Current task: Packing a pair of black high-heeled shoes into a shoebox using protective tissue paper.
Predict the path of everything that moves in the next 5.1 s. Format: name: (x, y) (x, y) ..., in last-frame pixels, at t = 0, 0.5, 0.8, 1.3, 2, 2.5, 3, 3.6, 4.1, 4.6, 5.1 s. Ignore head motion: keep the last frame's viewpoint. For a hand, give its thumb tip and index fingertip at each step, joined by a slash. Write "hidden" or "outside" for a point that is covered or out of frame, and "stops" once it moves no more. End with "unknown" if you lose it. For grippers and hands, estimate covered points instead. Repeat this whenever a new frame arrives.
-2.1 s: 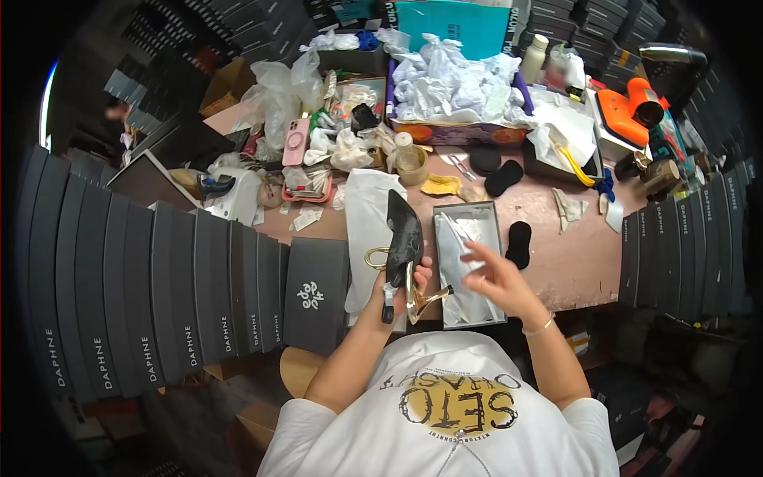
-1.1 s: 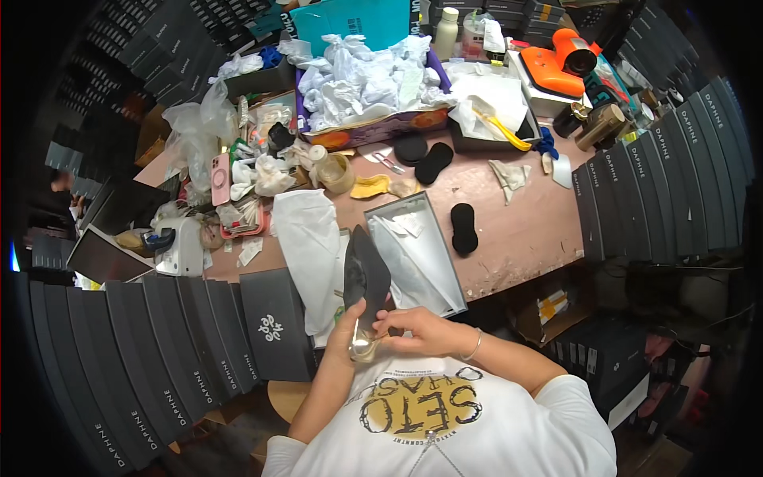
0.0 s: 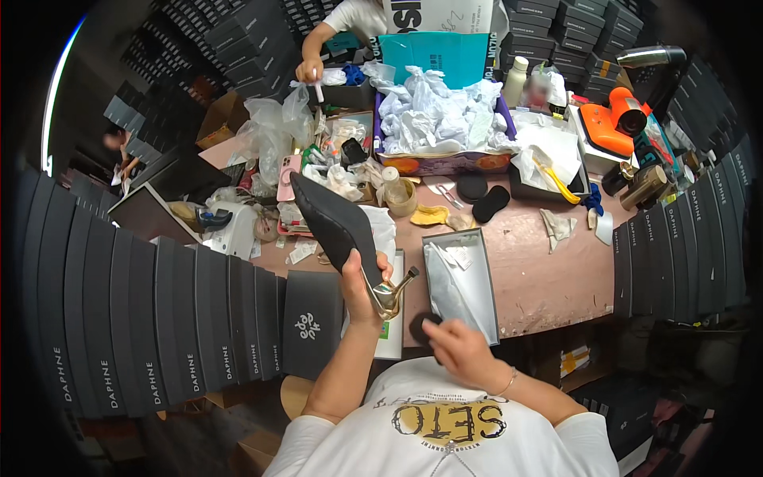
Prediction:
black high-heeled shoe with gold heel: (349, 242) (356, 248) (370, 249) (359, 245) (388, 267) (366, 254) (400, 249) (390, 274) (371, 272) (367, 280) (367, 280)
black polishing sponge: (426, 327) (387, 304) (379, 310) (383, 343) (427, 320) (405, 352) (434, 302) (447, 316) (494, 265) (508, 273) (508, 273)
left hand: (350, 247)/(371, 233) (347, 261)/(378, 245) (349, 256)/(393, 239) (336, 259)/(378, 236) (357, 271)/(395, 279) (356, 257)/(381, 270) (394, 276)/(384, 260) (371, 274)/(403, 268) (371, 272)/(371, 272) (444, 328)/(415, 286) (395, 301)/(407, 294)
right hand: (437, 343)/(426, 324) (394, 329)/(379, 309) (393, 329)/(374, 313) (399, 360)/(381, 343) (437, 339)/(428, 313) (418, 366)/(407, 354) (424, 323)/(420, 306) (450, 331)/(449, 305) (491, 279)/(496, 262) (451, 306)/(457, 281) (429, 283)/(435, 277)

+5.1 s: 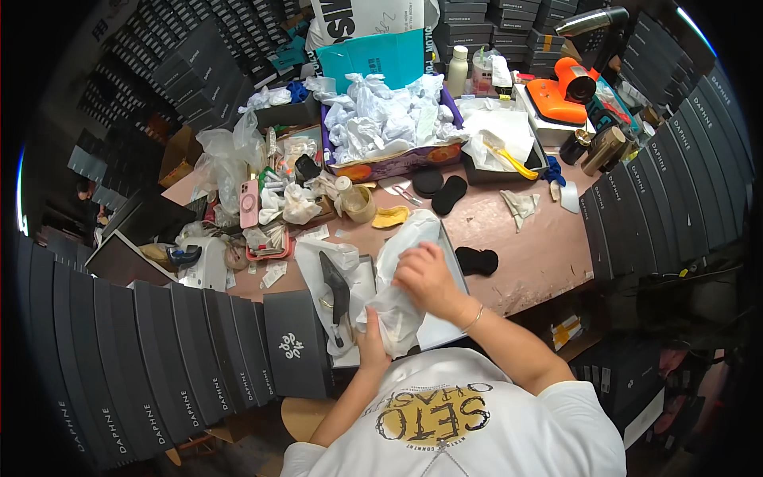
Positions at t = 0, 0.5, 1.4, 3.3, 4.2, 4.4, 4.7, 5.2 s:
black high-heeled shoe with gold heel: (403, 284) (380, 273) (461, 311) (396, 309) (387, 315) (388, 316) (398, 310) (400, 319)
white tissue shoe bag: (403, 284) (376, 270) (425, 335) (432, 273) stops
left hand: (368, 307)/(379, 297) (341, 297)/(365, 285) (391, 329)/(411, 333) (413, 332)/(407, 317) (359, 272)/(367, 274) (367, 274)/(375, 272) (371, 261)/(380, 257) (376, 267)/(383, 268)
right hand: (397, 284)/(401, 277) (382, 340)/(392, 333) (469, 312)/(459, 310) (414, 286)/(421, 284) (358, 318)/(373, 306) (378, 335)/(383, 319) (412, 325)/(402, 318) (392, 308)/(390, 297)

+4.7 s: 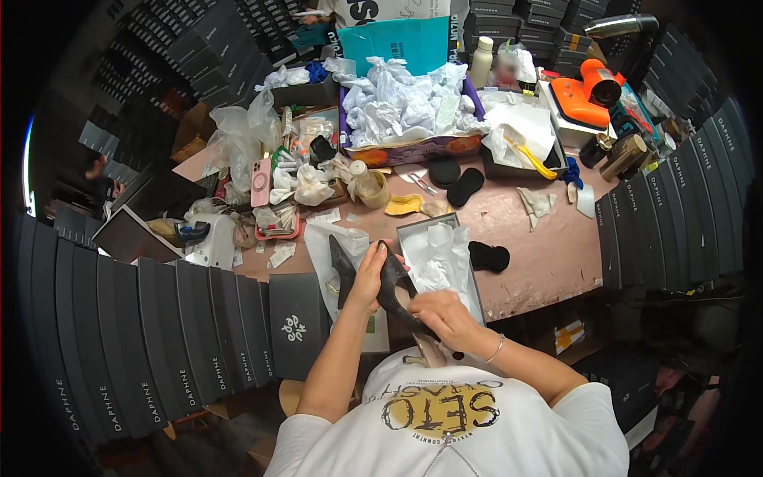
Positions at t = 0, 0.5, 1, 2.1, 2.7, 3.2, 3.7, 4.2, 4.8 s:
black high-heeled shoe with gold heel: (404, 301) (406, 309) (400, 317) (392, 302) (400, 296) (407, 289) (382, 279) (386, 280) (396, 280)
crumpled paper toe stuffing: (435, 273) (435, 273) (435, 273) hidden (403, 294) (408, 276) hidden hidden hidden
left hand: (381, 248)/(390, 245) (386, 255)/(392, 256) (374, 261)/(385, 260) (382, 292)/(398, 291) (402, 315)/(399, 288) (413, 310)/(412, 289) (379, 289)/(400, 289) (374, 285)/(415, 276) (382, 289)/(409, 296)
right hand: (418, 317)/(408, 309) (399, 297)/(397, 286) (395, 309)/(388, 297) (438, 280)/(424, 269) (417, 307)/(415, 288) (409, 284)/(416, 251) (427, 284)/(424, 259) (411, 339)/(410, 329) (468, 278)/(466, 264)

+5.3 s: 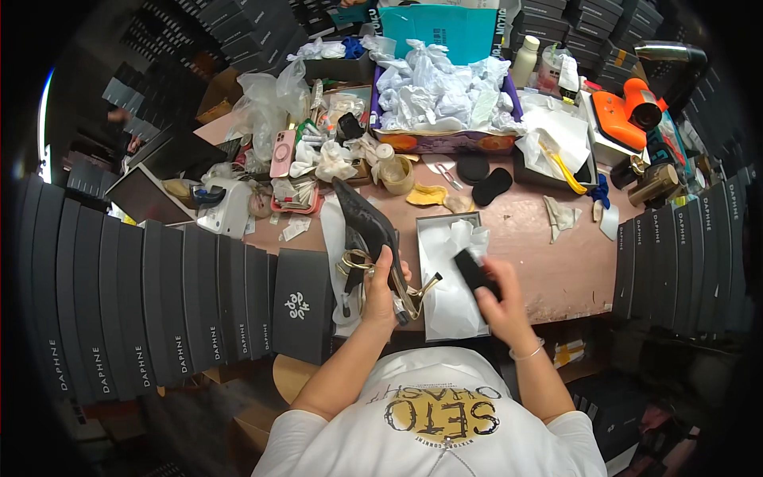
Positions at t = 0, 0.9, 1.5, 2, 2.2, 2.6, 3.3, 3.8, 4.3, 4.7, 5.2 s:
black high-heeled shoe with gold heel: (376, 242) (348, 237) (349, 229) (340, 233) (359, 239) (401, 251) (455, 277) stops
black polishing sponge: (477, 275) (426, 304) (388, 336) (409, 337) (381, 297) (429, 340) (455, 306) (439, 315) (442, 317) (385, 301) (438, 303)
left hand: (382, 246)/(401, 255) (343, 229)/(374, 234) (327, 249)/(364, 241) (327, 267)/(357, 227) (334, 273)/(371, 249) (387, 270)/(424, 255) (367, 279)/(355, 261) (357, 262)/(364, 255) (349, 256)/(353, 249) (360, 266)/(361, 259) (340, 245)/(371, 238)
right hand: (478, 289)/(480, 264) (433, 323)/(415, 305) (407, 343)/(391, 323) (431, 349)/(414, 332) (392, 317)/(378, 286) (451, 346)/(437, 329) (461, 308)/(458, 293) (444, 316)/(439, 304) (449, 318)/(445, 305) (402, 324)/(390, 304) (446, 310)/(443, 289)

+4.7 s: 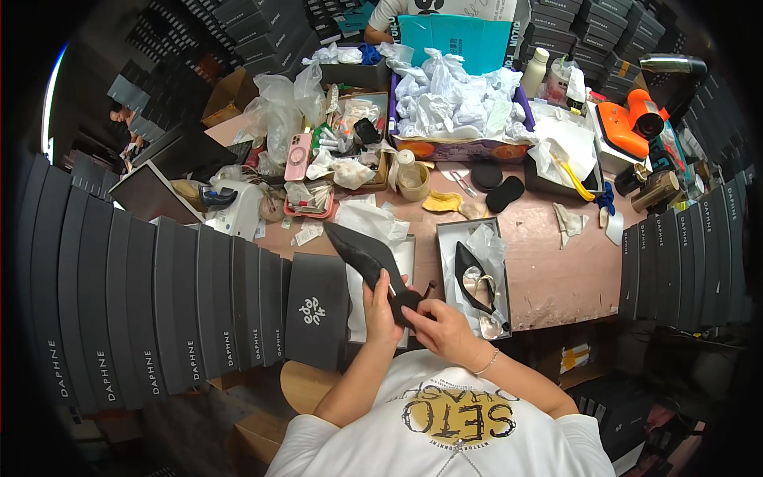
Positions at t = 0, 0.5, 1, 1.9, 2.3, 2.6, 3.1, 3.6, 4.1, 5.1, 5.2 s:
black high-heeled shoe with gold heel: (374, 265) (378, 263) (391, 266) (391, 277) (396, 273) (415, 267) (411, 282) (408, 274) (407, 264) (411, 284) (414, 280)
black high-heeled shoe with gold heel: (476, 286) (476, 286) (476, 286) (473, 277) (516, 266) (506, 275) (460, 279) (495, 268) (567, 265) stops
black polishing sponge: (408, 306) (459, 307) (445, 314) (513, 220) stops
crumpled paper toe stuffing: (472, 277) (472, 277) (472, 277) (472, 273) (470, 270) (469, 267) (466, 262) hidden hidden (573, 261) (573, 261)
left hand: (381, 273)/(381, 266) (361, 251)/(392, 244) (384, 270)/(405, 270) (395, 295)/(394, 292) (386, 297)/(395, 289) (402, 291)/(409, 283) (401, 301)/(407, 293) (388, 306)/(395, 297) (394, 301)/(417, 291) (365, 280)/(400, 264) (364, 275)/(395, 262)
right hand: (423, 329)/(413, 309) (467, 314)/(463, 293) (466, 322)/(456, 303) (473, 314)/(476, 280) (509, 302)/(520, 266) (501, 295)/(507, 273) (457, 307)/(460, 287) (502, 288)/(502, 270) (540, 271)/(551, 254) (473, 306)/(458, 312) (475, 302)/(461, 309)

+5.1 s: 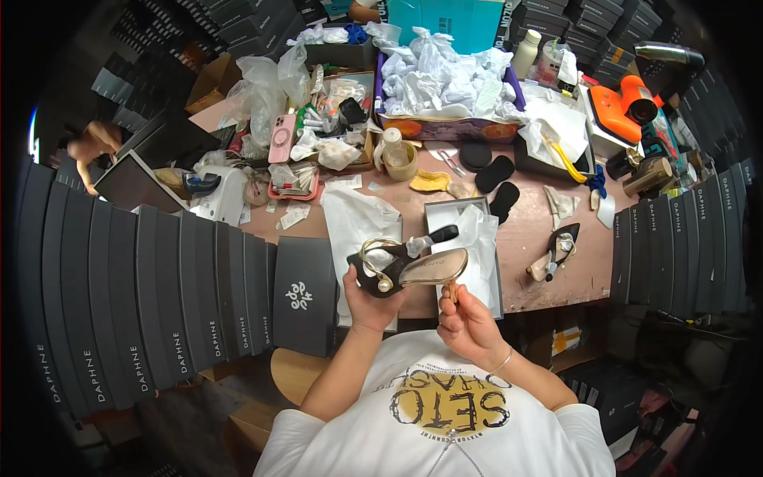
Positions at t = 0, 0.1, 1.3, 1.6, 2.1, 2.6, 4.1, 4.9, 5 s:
black high-heeled shoe with gold heel: (399, 265) (403, 261) (555, 282) (551, 275) (499, 305) (493, 251) hidden hidden hidden
white tissue shoe bag: (475, 250) (475, 250) (523, 261) (557, 147) (507, 188) (515, 247) (553, 278) (486, 274) (479, 268)
left hand: (352, 262)/(388, 245) (351, 257)/(382, 243) (430, 228)/(426, 238) (406, 204)/(390, 212) (427, 243)/(436, 228) (483, 334)/(519, 314) (443, 237)/(450, 224) (437, 255)/(443, 247) (440, 261)/(443, 252)
right hand: (464, 287)/(450, 293) (466, 283)/(452, 290) (570, 298)/(539, 273) (565, 291)/(534, 269) (512, 339)/(496, 309) (492, 252)/(493, 231) (516, 306)/(527, 277) (447, 282)/(457, 269) (449, 278)/(456, 267)

